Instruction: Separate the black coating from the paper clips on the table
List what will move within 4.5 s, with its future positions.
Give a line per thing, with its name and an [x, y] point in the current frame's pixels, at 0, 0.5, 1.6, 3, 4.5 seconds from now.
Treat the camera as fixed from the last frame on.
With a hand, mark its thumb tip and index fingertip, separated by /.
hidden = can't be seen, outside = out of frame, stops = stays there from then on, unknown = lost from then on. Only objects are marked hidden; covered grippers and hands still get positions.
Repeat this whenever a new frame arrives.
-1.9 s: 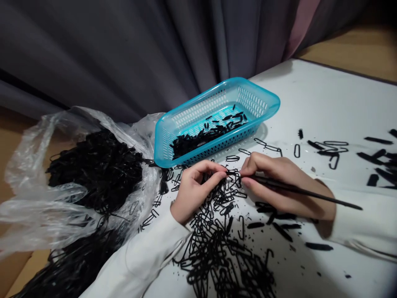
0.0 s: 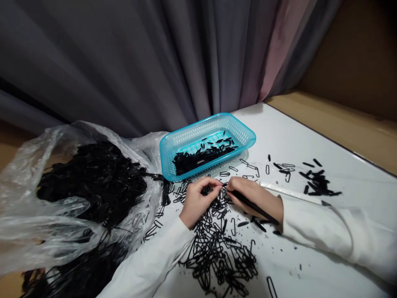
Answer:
black-handled craft knife: [251, 204] [250, 212] [258, 206] [257, 207] [255, 216]

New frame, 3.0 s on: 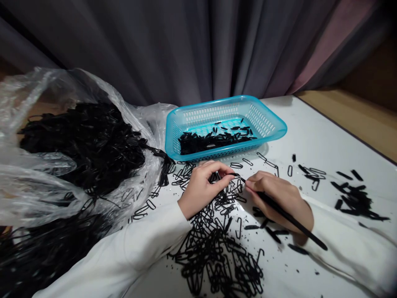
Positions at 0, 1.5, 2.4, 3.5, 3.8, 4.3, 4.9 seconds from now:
black-handled craft knife: [283, 213] [276, 224] [283, 225] [282, 223] [284, 219] [285, 179] [287, 180]
right hand: [250, 188]/[253, 198] [251, 195]/[245, 200] [250, 194]/[253, 205] [250, 195]/[250, 204] [249, 193]/[252, 203] [252, 177]/[261, 187] [255, 176]/[262, 184]

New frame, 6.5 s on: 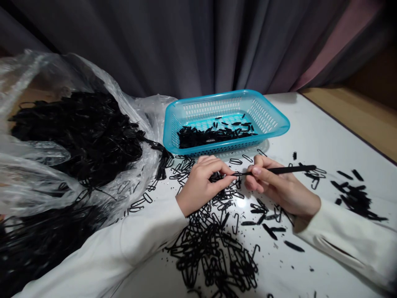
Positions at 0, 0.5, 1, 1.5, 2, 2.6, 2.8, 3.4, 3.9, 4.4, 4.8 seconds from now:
black-handled craft knife: [278, 171] [285, 170] [284, 203] [286, 197] [285, 201] [289, 197] [292, 196] [287, 199] [285, 201] [280, 205] [279, 205]
small black coated clip: [236, 174] [237, 174] [238, 178] [228, 164] hidden hidden hidden hidden hidden hidden hidden
left hand: [236, 178]/[230, 179] [236, 179]/[231, 179] [238, 181]/[233, 181] [228, 168]/[227, 169] [204, 145]/[196, 148] [231, 184]/[235, 184] [227, 209]/[229, 202] [229, 172]/[228, 172] [234, 176]/[229, 174] [233, 177]/[230, 179] [233, 175]/[231, 175]
right hand: [253, 167]/[263, 179] [259, 163]/[265, 174] [247, 180]/[241, 178] [251, 174]/[250, 178] [248, 178]/[248, 185] [253, 175]/[256, 162] [256, 172]/[259, 165] [247, 180]/[249, 173] [246, 183]/[246, 177] [245, 185]/[244, 181] [246, 183]/[247, 177]

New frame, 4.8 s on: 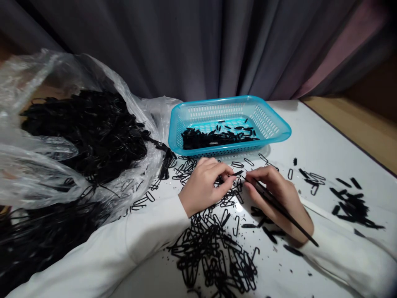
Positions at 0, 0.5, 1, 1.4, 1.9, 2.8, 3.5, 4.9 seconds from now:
black-handled craft knife: [280, 209] [280, 215] [278, 217] [276, 217] [268, 228] [279, 220] [278, 223] [274, 227]
left hand: [235, 178]/[233, 177] [233, 178]/[230, 181] [234, 180]/[232, 185] [231, 180]/[230, 185] [230, 178]/[226, 182] [231, 178]/[228, 182] stops
right hand: [248, 186]/[249, 180] [248, 191]/[248, 185] [246, 190]/[246, 187] [247, 190]/[245, 188] [249, 200]/[240, 200] [249, 194]/[246, 194] [249, 195]/[246, 200] [248, 198]/[244, 200]

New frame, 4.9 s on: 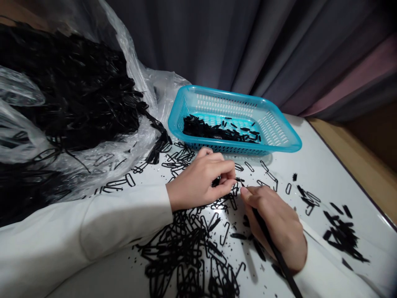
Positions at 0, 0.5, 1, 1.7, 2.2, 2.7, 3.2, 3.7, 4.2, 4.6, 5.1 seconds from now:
black-handled craft knife: [272, 245] [270, 244] [280, 227] [284, 236] [284, 237] [297, 233] [303, 221] [295, 207] [291, 199] [290, 199] [283, 193]
left hand: [234, 180]/[228, 185] [233, 181]/[227, 185] [233, 181]/[228, 187] [232, 175]/[236, 177] [234, 176]/[238, 178] [234, 176]/[237, 178] [235, 178]/[238, 178] [235, 178]/[236, 181] [235, 184]/[238, 178] [239, 189]/[240, 185] [239, 190]/[242, 188]
right hand: [245, 205]/[241, 207] [245, 204]/[242, 210] [253, 190]/[252, 195] [253, 202]/[251, 200] [251, 204]/[249, 204] [254, 202]/[254, 199] [256, 193]/[255, 196] [256, 188]/[256, 197] [260, 186]/[257, 193] [258, 186]/[257, 195] [260, 185]/[259, 196]

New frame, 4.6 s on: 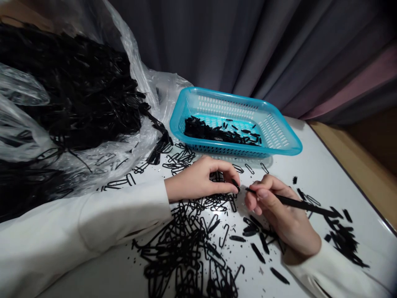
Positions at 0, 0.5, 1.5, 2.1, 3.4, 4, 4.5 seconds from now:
black-handled craft knife: [290, 202] [283, 197] [277, 192] [274, 190] [283, 197] [283, 198] [277, 192]
left hand: [239, 191]/[240, 187] [239, 192]/[242, 190] [241, 191]/[242, 188] [242, 192]/[243, 190] [238, 186]/[234, 182] [238, 187]/[235, 185] [241, 190]/[236, 187]
right hand: [259, 189]/[257, 197] [260, 188]/[259, 198] [258, 181]/[259, 195] [257, 181]/[254, 191] [256, 186]/[252, 189] [256, 187]/[253, 191] [258, 183]/[258, 194]

